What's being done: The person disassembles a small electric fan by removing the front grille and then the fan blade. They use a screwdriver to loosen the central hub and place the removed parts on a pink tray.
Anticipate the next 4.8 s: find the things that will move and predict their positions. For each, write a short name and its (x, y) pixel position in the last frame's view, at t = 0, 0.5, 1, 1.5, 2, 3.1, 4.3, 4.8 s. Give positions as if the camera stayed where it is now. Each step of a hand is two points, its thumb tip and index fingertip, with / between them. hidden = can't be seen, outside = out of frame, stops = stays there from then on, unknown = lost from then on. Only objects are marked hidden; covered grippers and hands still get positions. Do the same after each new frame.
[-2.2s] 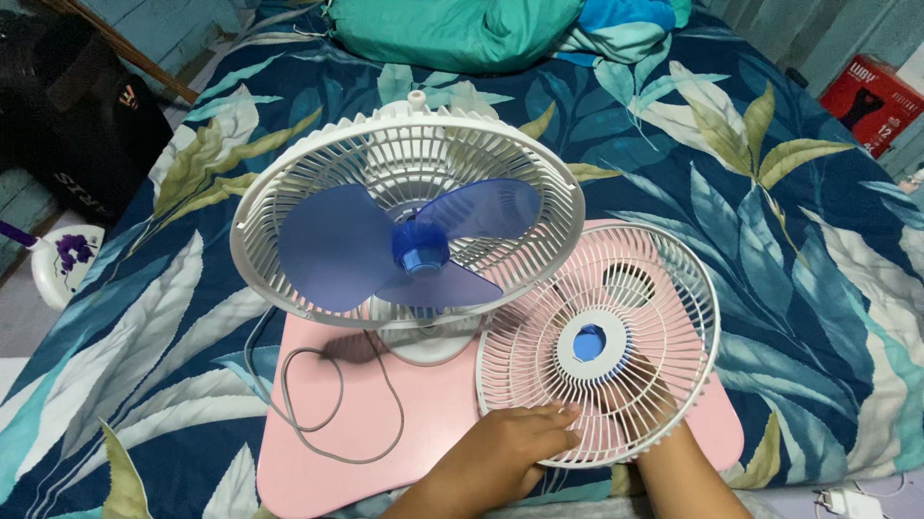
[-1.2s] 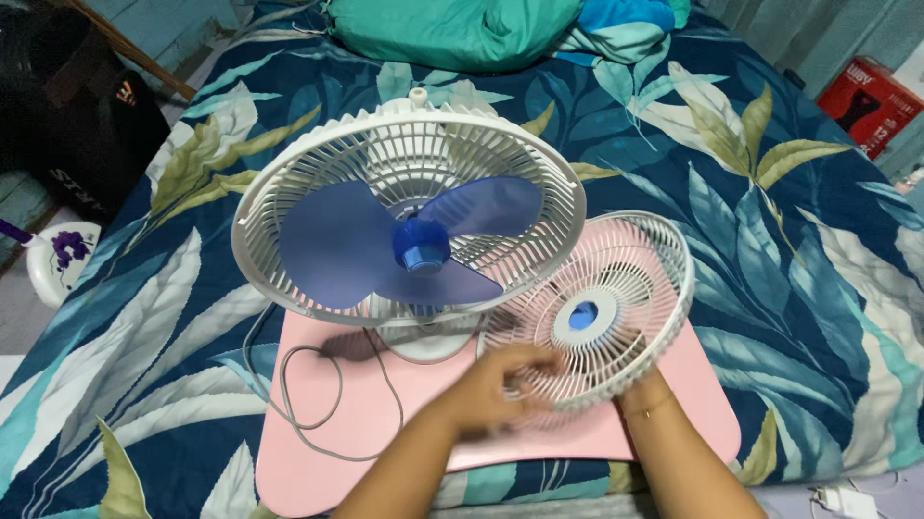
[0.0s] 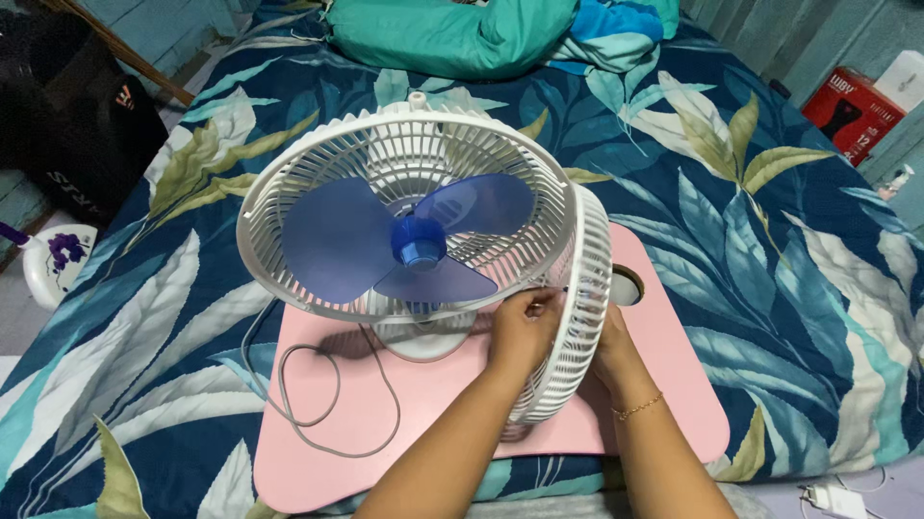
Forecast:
white round front fan grille: (572, 306) (582, 307) (599, 310) (593, 311) (591, 316) (584, 333) (577, 332) (570, 333)
flat blue grille center disc: hidden (568, 305) (594, 310) (586, 311) (586, 315) (578, 331) (571, 329) (563, 329)
left hand: (563, 299)/(561, 293) (553, 359)/(558, 321) (502, 334)/(484, 313) (498, 341)/(494, 309) (492, 333)/(485, 312) (489, 332)/(480, 314) (577, 345)/(567, 314) (571, 340)/(553, 309)
right hand: (591, 303)/(572, 288) (603, 300)/(580, 287) (628, 293)/(604, 277) (621, 297)/(598, 281) (615, 297)/(591, 283) (612, 319)/(584, 304) (620, 342)/(576, 321) (577, 333)/(555, 319)

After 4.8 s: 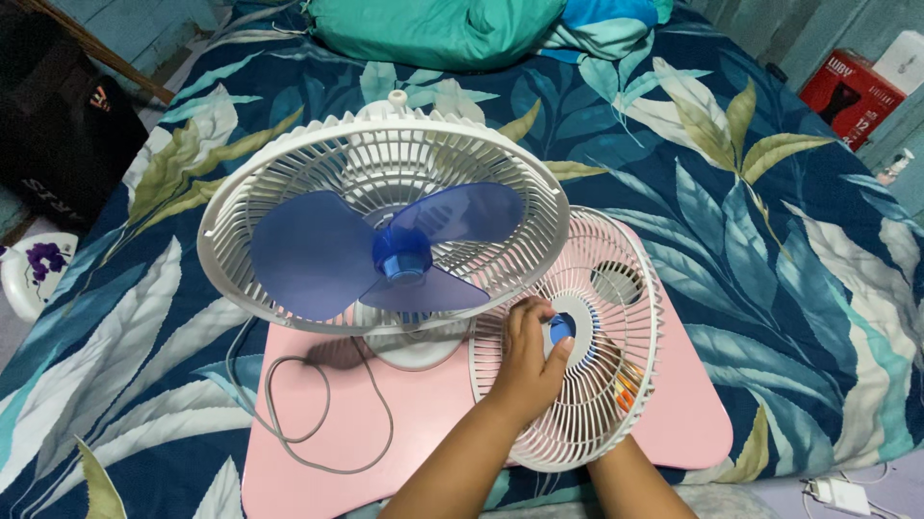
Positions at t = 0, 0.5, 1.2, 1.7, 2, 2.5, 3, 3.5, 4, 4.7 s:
white round front fan grille: (567, 334) (568, 334) (572, 335) (572, 345) (572, 342) (575, 336) (575, 329) (575, 333) (577, 338) (593, 321)
flat blue grille center disc: (560, 330) (561, 330) (566, 331) (563, 341) (565, 338) (568, 333) (568, 327) (568, 332) (572, 336) (587, 322)
left hand: (569, 343)/(550, 311) (568, 346)/(547, 315) (572, 349)/(553, 322) (578, 367)/(542, 291) (583, 371)/(548, 290) (578, 354)/(559, 290) (579, 355)/(556, 297) (585, 384)/(567, 309) (592, 390)/(572, 308) (548, 450)/(562, 353)
right hand: (574, 334)/(551, 320) (577, 332)/(556, 323) (580, 333)/(560, 325) (617, 319)/(597, 307) (607, 316)/(588, 303) (588, 329)/(568, 314) (591, 314)/(573, 297) (597, 302)/(584, 283) (607, 301)/(595, 278) (611, 305)/(602, 281)

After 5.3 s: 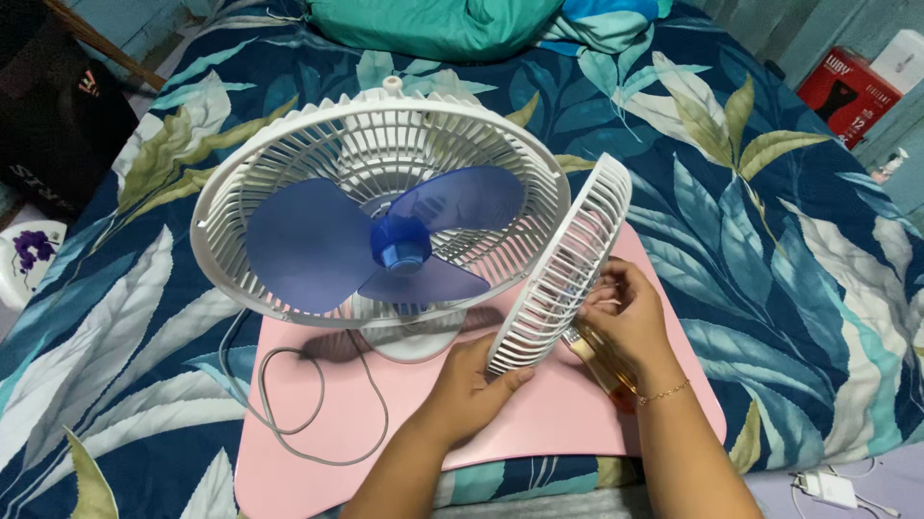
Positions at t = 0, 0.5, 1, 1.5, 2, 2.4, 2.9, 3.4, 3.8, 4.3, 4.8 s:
white round front fan grille: (566, 268) (581, 282) (586, 287) (560, 296) (559, 295) (592, 270) (631, 262) (599, 272) (580, 270) stops
white electric fan body with rear grille: (383, 212) (383, 212) (383, 212) (383, 212) (383, 212) (383, 212) (383, 212) (383, 212) (383, 212) (399, 211) (410, 212)
flat blue grille center disc: (613, 295) (638, 276) (661, 308) (712, 312) (594, 320) (590, 305) stops
amber-handled screwdriver: (606, 360) (606, 360) (606, 360) (606, 360) (606, 360) (606, 360) (617, 363) (544, 367) (536, 369) hidden hidden
wooden paintbrush with orange tip: (589, 358) (589, 358) (589, 358) (589, 358) (589, 358) (589, 358) (608, 379) (535, 383) (514, 371) stops
left hand: (532, 374)/(532, 345) (557, 399)/(550, 379) (553, 412)/(558, 395) (546, 393)/(548, 389) (549, 394)/(552, 387) (576, 395)/(599, 381) (630, 426)/(626, 356) (537, 438)/(557, 360) (423, 349)/(412, 353) (403, 310)/(394, 285) (394, 233)/(382, 210)
right hand: (575, 308)/(593, 266) (599, 292)/(641, 258) (706, 299)/(660, 270) (732, 301)/(721, 282) (620, 299)/(651, 276) (665, 319)/(695, 277) (702, 311)/(737, 284) (664, 319)/(684, 297) (634, 322)/(671, 293) (498, 334)/(513, 276) (502, 292)/(483, 291)

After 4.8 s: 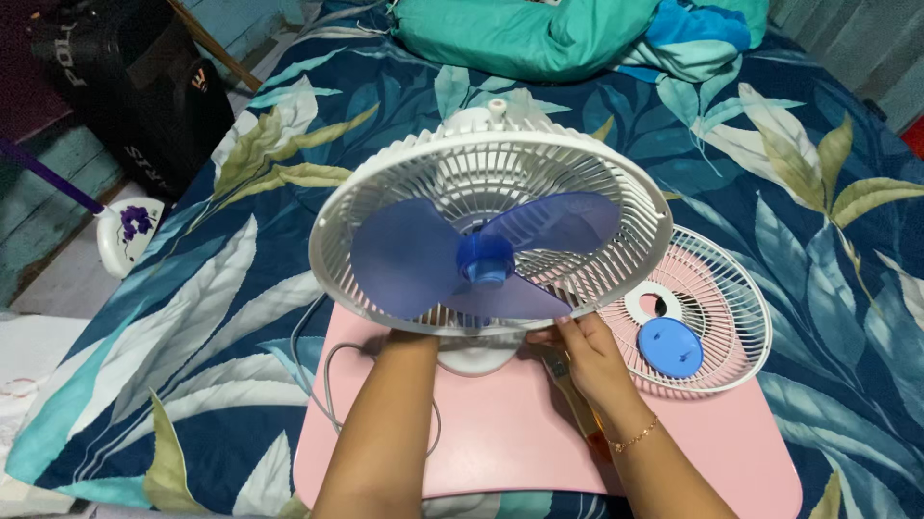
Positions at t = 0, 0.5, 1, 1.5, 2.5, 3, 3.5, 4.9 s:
small blue blade nut: (488, 271) (488, 271) (502, 282) (493, 277) (500, 279) stops
left hand: (461, 246)/(450, 223) (410, 254)/(401, 230) (410, 295)/(305, 254) (367, 282)/(322, 257) (397, 296)/(365, 280) (398, 300)/(367, 286) (411, 307)/(382, 290) (398, 297)/(356, 294)
right hand: (562, 315)/(542, 311) (560, 286)/(552, 281) (476, 305)/(520, 274) (481, 306)/(492, 280) (485, 309)/(514, 283) (493, 305)/(530, 290) (481, 297)/(528, 298) (494, 314)/(506, 285)

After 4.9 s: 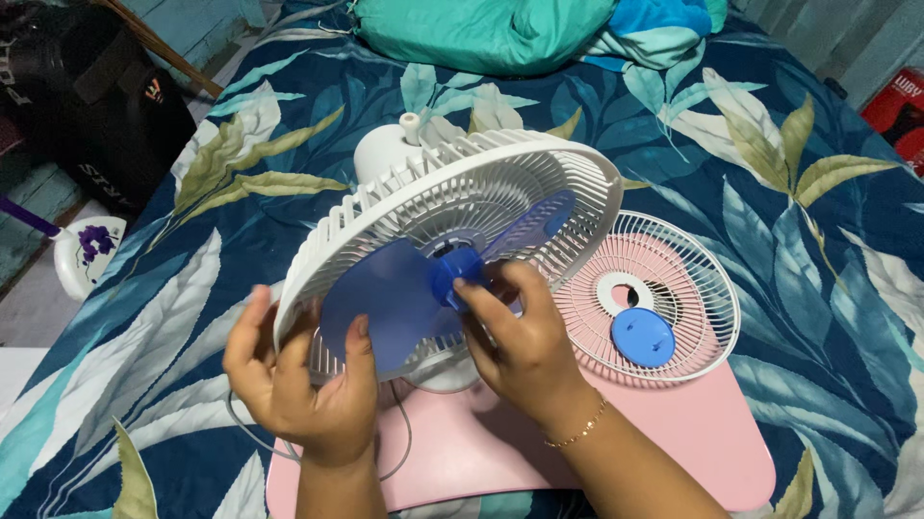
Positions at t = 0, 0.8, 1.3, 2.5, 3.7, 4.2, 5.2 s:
blue three-wing fan blade: (455, 274) (454, 274) (463, 275) (464, 274) (461, 273) (462, 271) (478, 296)
small blue blade nut: (463, 294) (463, 296) (474, 296) (551, 307) (649, 348) stops
left hand: (363, 312)/(319, 311) (361, 316)/(321, 328) (366, 317)/(328, 322) (369, 323)/(331, 330) (336, 351)/(310, 317) (315, 353)/(263, 335) (319, 327)/(285, 295)
right hand: (466, 323)/(475, 292) (456, 347)/(486, 297) (476, 333)/(483, 298) (540, 320)/(551, 295) (515, 328)/(541, 280) (458, 308)/(466, 275) (477, 331)/(499, 283)

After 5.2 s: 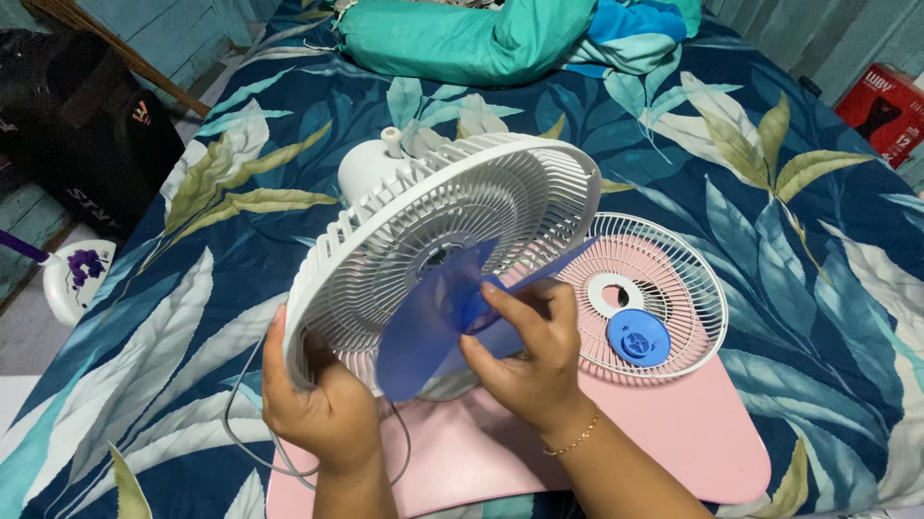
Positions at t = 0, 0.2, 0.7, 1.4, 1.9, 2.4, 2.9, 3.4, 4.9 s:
blue three-wing fan blade: (469, 300) (534, 288) (658, 284) (625, 293) stops
amber-handled screwdriver: hidden hidden (558, 386) (558, 386) (556, 378) (589, 361) (555, 339) (552, 342) (544, 338)
left hand: (315, 337)/(280, 306) (312, 333)/(281, 308) (311, 337)/(280, 311) (311, 338)/(278, 311) (319, 335)/(279, 311) (325, 339)/(316, 316) (336, 345)/(322, 317) (339, 346)/(319, 312) (340, 340)/(325, 301)
right hand: (470, 335)/(490, 287) (530, 318)/(561, 274) (639, 294)/(664, 261) (613, 311)/(619, 277) (562, 405)/(570, 372) (619, 391)/(606, 360) (596, 388)/(588, 344) (585, 390)/(578, 346) (587, 370)/(569, 334)

